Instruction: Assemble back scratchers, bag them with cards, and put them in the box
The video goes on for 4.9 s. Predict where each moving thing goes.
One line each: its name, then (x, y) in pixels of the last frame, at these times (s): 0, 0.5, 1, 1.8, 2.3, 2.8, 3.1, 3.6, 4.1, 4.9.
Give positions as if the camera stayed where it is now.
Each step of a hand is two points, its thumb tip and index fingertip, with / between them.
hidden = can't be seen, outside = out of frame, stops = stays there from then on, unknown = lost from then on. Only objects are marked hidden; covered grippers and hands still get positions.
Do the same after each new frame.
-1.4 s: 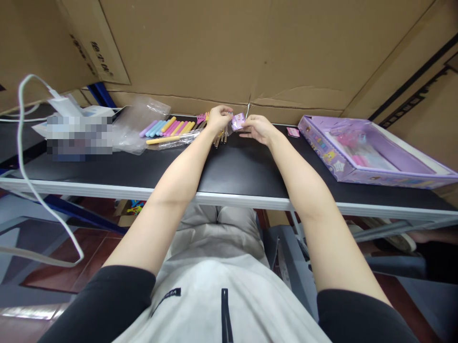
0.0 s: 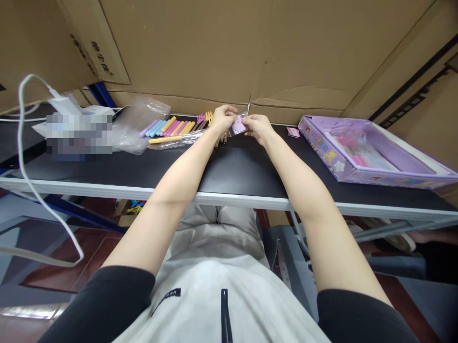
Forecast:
purple printed card: (238, 125) (238, 126) (244, 128) (237, 123) (239, 121) (245, 118) (246, 113) (173, 46) (150, 82) (151, 95)
yellow back scratcher in clear bag: (188, 137) (189, 138) (198, 135) (194, 136) (194, 136) (211, 132) (211, 127) (191, 104) (183, 111) (192, 114)
left hand: (234, 120)/(237, 112) (234, 121)/(239, 113) (242, 141)/(243, 126) (238, 134)/(239, 114) (238, 134)/(237, 114) (219, 133)/(219, 127) (211, 133)/(210, 130) (195, 97)/(189, 99) (189, 100)/(185, 102) (197, 105)/(195, 108)
right hand: (238, 121)/(242, 121) (237, 123)/(242, 121) (245, 125)/(249, 122) (230, 118)/(235, 125) (239, 114)/(238, 112) (249, 118)/(249, 112) (248, 109)/(253, 105) (218, 115)/(226, 107) (210, 143)/(216, 137) (220, 130)/(226, 132)

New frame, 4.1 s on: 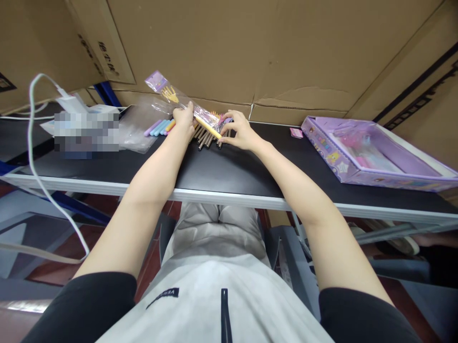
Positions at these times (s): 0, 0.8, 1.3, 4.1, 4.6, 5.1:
purple printed card: (157, 82) (157, 95) (163, 96) hidden hidden hidden
yellow back scratcher in clear bag: (189, 111) (197, 114) (203, 113) hidden (351, 146) (351, 146)
left hand: (193, 100)/(190, 102) (202, 105)/(200, 107) (207, 113)/(205, 108) (219, 126)/(223, 127) (219, 127)/(221, 129) (222, 138)/(221, 137)
right hand: (214, 143)/(220, 137) (224, 130)/(230, 132) (228, 122)/(234, 126) unknown

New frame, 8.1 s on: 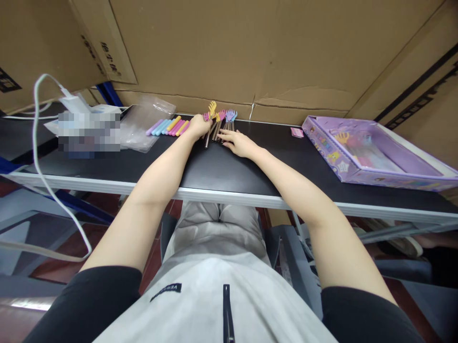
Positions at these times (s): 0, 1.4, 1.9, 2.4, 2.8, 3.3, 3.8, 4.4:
yellow claw on metal rod: (210, 122) hidden hidden (215, 112) (232, 121) (242, 117) stops
right hand: (224, 144)/(213, 137) (227, 143)/(217, 145) (227, 143)/(217, 145) (225, 136)/(217, 137) (224, 130)/(226, 136) (229, 122)/(232, 127) (232, 124)/(232, 128) (232, 125)/(232, 129)

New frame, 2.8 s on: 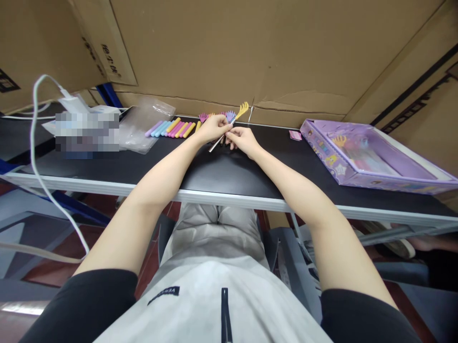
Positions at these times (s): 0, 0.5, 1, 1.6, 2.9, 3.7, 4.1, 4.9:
yellow claw on metal rod: (231, 124) (241, 120) (242, 121) (241, 122) (268, 118) (267, 119) (265, 118) (262, 120)
yellow handle sleeve: (198, 127) (198, 127) (199, 125) (199, 124) (223, 124) (223, 124) (221, 124) (217, 124)
left hand: (231, 126)/(227, 129) (202, 112)/(204, 115) (199, 126)/(194, 128) (198, 129)/(194, 128) (211, 126)/(214, 125) (218, 126)/(218, 127) (225, 126)/(220, 129) (223, 125)/(222, 127)
right hand: (224, 133)/(226, 138) (229, 124)/(231, 130) (232, 127)/(231, 131) (231, 127)/(232, 132) (255, 119)/(257, 120) (255, 118)/(257, 118) (253, 117)/(255, 117) (250, 108)/(246, 117)

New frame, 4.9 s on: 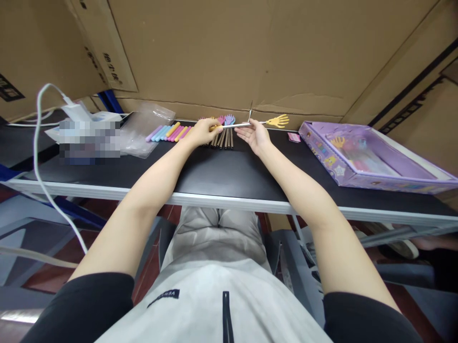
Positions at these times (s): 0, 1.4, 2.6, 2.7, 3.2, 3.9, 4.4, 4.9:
yellow claw on metal rod: (260, 123) (263, 123) (258, 117) (257, 117) (255, 118) (241, 124) (239, 131) (237, 137)
yellow handle sleeve: (216, 128) (220, 126) (224, 121) (224, 121) (228, 122) (218, 127) (217, 135) (215, 137)
left hand: (222, 128)/(221, 131) (227, 129)/(225, 135) (216, 124)/(214, 128) (216, 124)/(215, 127) (219, 126)/(216, 130) (219, 131)/(220, 133) (222, 137)/(221, 139) (219, 139)/(220, 140)
right hand: (248, 111)/(245, 121) (250, 107)/(249, 127) (262, 105)/(266, 119) (261, 104)/(266, 119) (259, 104)/(264, 121) (237, 122)/(242, 125) (236, 130)/(238, 133) (240, 138)/(237, 138)

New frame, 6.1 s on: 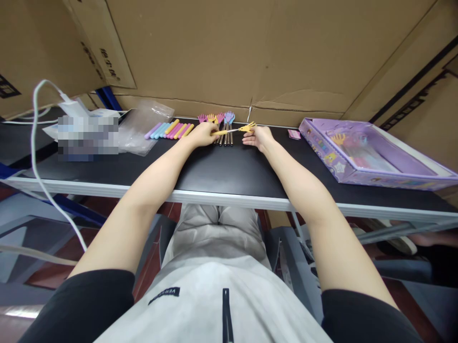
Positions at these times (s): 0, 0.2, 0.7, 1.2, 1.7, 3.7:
yellow claw on metal rod: (240, 130) (258, 123) (248, 129) (240, 129) (240, 128) (230, 106)
yellow handle sleeve: (217, 133) (235, 132) (243, 143) (245, 144) (245, 143) (236, 139)
left hand: (217, 137)/(218, 137) (226, 139)/(229, 136) (245, 150)/(246, 147) (243, 147)/(244, 140) (207, 129)/(206, 121) (236, 123)/(228, 133)
right hand: (251, 130)/(245, 128) (266, 121)/(261, 120) (248, 134)/(242, 132) (245, 138)/(241, 132) (256, 138)/(256, 130) (228, 127)/(236, 128)

